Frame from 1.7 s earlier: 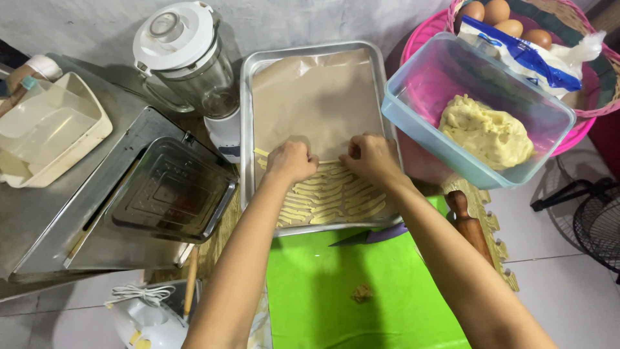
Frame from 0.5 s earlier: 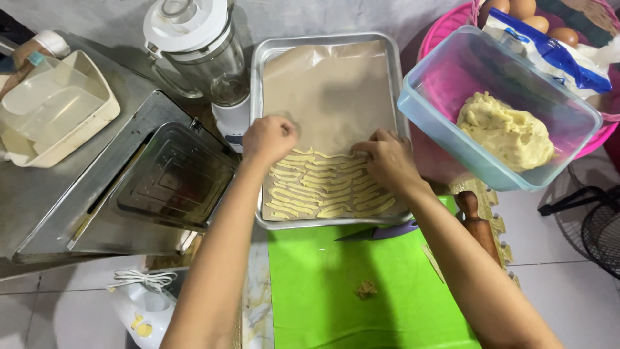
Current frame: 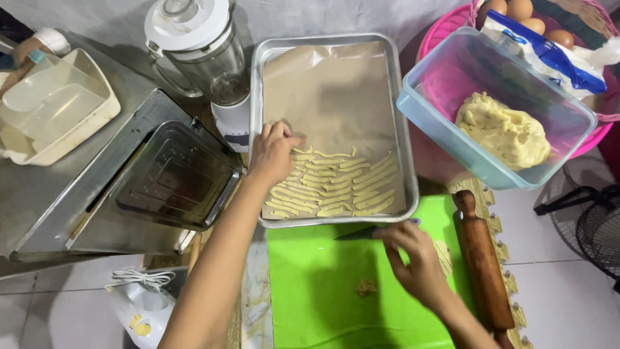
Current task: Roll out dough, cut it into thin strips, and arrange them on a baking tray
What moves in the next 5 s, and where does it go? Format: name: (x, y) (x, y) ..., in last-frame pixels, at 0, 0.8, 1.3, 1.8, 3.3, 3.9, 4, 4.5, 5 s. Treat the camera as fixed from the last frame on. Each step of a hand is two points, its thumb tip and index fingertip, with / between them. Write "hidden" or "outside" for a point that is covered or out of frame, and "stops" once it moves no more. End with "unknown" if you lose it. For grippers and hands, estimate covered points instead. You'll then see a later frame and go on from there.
thin dough strip: (437, 259) (437, 259) (437, 259) (437, 259) (447, 276) (435, 270) (433, 270) (413, 249) (378, 163)
left hand: (280, 154)/(303, 141) (263, 152)/(272, 135) (293, 143)/(302, 139) (309, 142)/(301, 142) (361, 250)/(360, 244) (413, 272)/(414, 247) (416, 268)/(418, 246) (400, 246)/(398, 236) (360, 167)/(359, 162)
right hand: (386, 247)/(377, 237) (425, 288)/(417, 282) (423, 287)/(416, 280) (449, 270)/(441, 263) (443, 260)/(444, 252) (456, 276)/(462, 268) (450, 276)/(458, 267) (433, 244)/(438, 234) (397, 158)/(402, 155)

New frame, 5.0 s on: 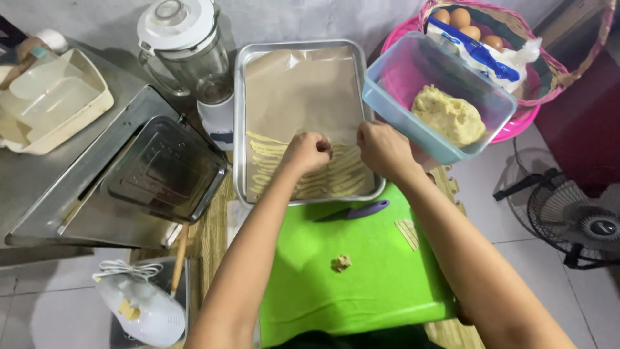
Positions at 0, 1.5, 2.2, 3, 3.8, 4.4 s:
thin dough strip: (344, 147) (346, 135) (346, 134) (342, 134) (344, 136) (344, 139)
left hand: (330, 154)/(329, 151) (328, 137)/(327, 143) (326, 136)/(325, 143) (323, 141)/(323, 143) (326, 139)/(324, 143) (315, 149)/(317, 150)
right hand: (361, 145)/(365, 142) (361, 129)/(363, 129) (364, 129)/(364, 122) (364, 134)/(361, 128) (387, 180)/(384, 167) (427, 222)/(423, 210)

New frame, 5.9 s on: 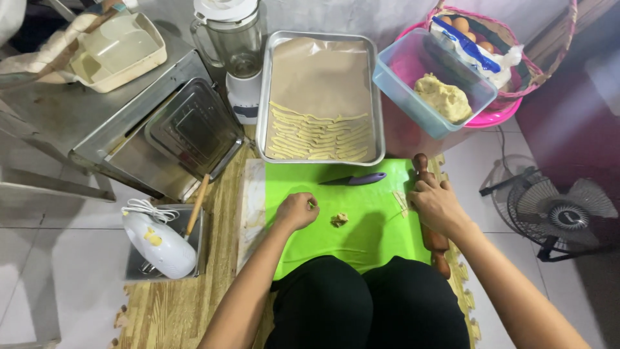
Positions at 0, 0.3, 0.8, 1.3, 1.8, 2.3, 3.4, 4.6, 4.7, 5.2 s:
thin dough strip: (400, 203) (408, 197) (342, 156) (319, 129) (310, 121) (283, 106) (282, 111) hidden hidden (290, 115)
left hand: (315, 210)/(314, 207) (315, 206)/(315, 202) (339, 173)/(338, 164) (319, 149)/(315, 132) (297, 131)/(297, 128) (274, 102)/(273, 107) (272, 104)/(265, 103) (296, 115)/(297, 115) stops
right hand: (413, 205)/(412, 200) (411, 205)/(414, 197) (354, 151)/(356, 152) (325, 120)/(328, 122) (321, 111)/(326, 114) (292, 109)/(297, 111) (292, 113)/(298, 113) (359, 140)/(355, 142) (388, 156)/(381, 156) (395, 192)/(394, 191)

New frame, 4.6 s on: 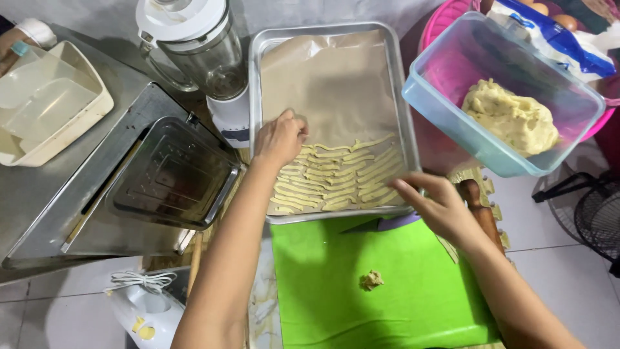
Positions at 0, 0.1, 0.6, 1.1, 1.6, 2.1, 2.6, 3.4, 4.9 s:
thin dough strip: (448, 248) (448, 248) hidden hidden hidden hidden (452, 238) (377, 205) (330, 142)
left hand: (304, 137)/(305, 136) (305, 136)/(305, 137) (306, 140)/(307, 140) (305, 138)/(316, 146) (297, 146)/(306, 144) (307, 141)/(309, 140) (343, 139)/(347, 133) (379, 223)/(385, 218) (317, 138)/(312, 143)
right hand: (395, 187)/(389, 184) (438, 203)/(425, 199) (442, 227)/(439, 225) (437, 233)/(439, 233) (439, 232)/(440, 227) (440, 234)/(442, 228) (461, 241)/(463, 233) (401, 199)/(401, 199) (341, 142)/(351, 141)

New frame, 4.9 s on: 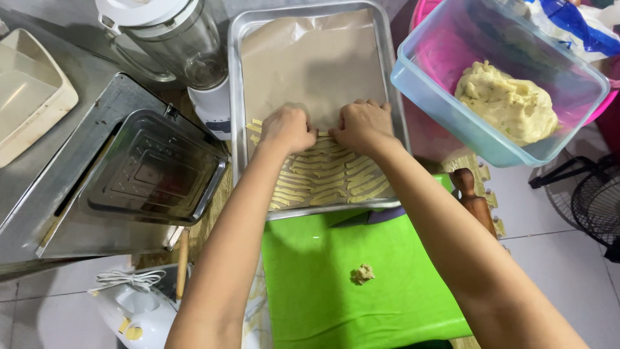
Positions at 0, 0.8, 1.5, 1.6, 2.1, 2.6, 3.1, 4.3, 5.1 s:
short dough strip: (450, 237) (450, 237) (450, 237) (450, 237) (454, 237) (458, 236) (445, 237) (369, 116) (366, 119)
left hand: (311, 130)/(305, 135) (298, 124)/(288, 122) (373, 193)/(368, 194) (390, 219)/(385, 219) (391, 240)/(386, 241) (372, 245)/(368, 245) (337, 238)/(336, 238) (337, 237)/(328, 239) (337, 236)/(327, 238)
right hand: (336, 133)/(346, 132) (338, 118)/(354, 114) (449, 220)/(444, 211) (447, 224)/(445, 221) (444, 225)/(446, 221) (455, 234)/(453, 228) (448, 225)/(441, 202) (372, 119)/(373, 104) (384, 118)/(383, 104)

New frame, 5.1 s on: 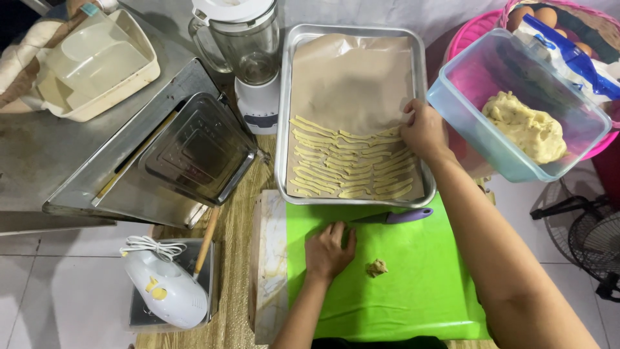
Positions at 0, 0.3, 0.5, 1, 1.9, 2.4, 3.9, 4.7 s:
wooden rolling pin: (494, 271) (494, 271) (494, 271) (494, 271) (494, 271) (494, 271) (415, 255) (409, 304)
left hand: (352, 232)/(342, 233) (352, 231)/(342, 231) (350, 230)/(341, 230) (345, 243)/(344, 232) (348, 247)/(345, 235) (351, 261)/(346, 241) (378, 311)/(341, 258) (377, 313)/(375, 282)
right hand: (407, 130)/(407, 118) (409, 128)/(407, 118) (399, 179)/(398, 182) (381, 284)/(377, 277) (380, 289)/(372, 266) (400, 283)/(391, 270) (396, 246)/(411, 237) (436, 317)/(448, 295)

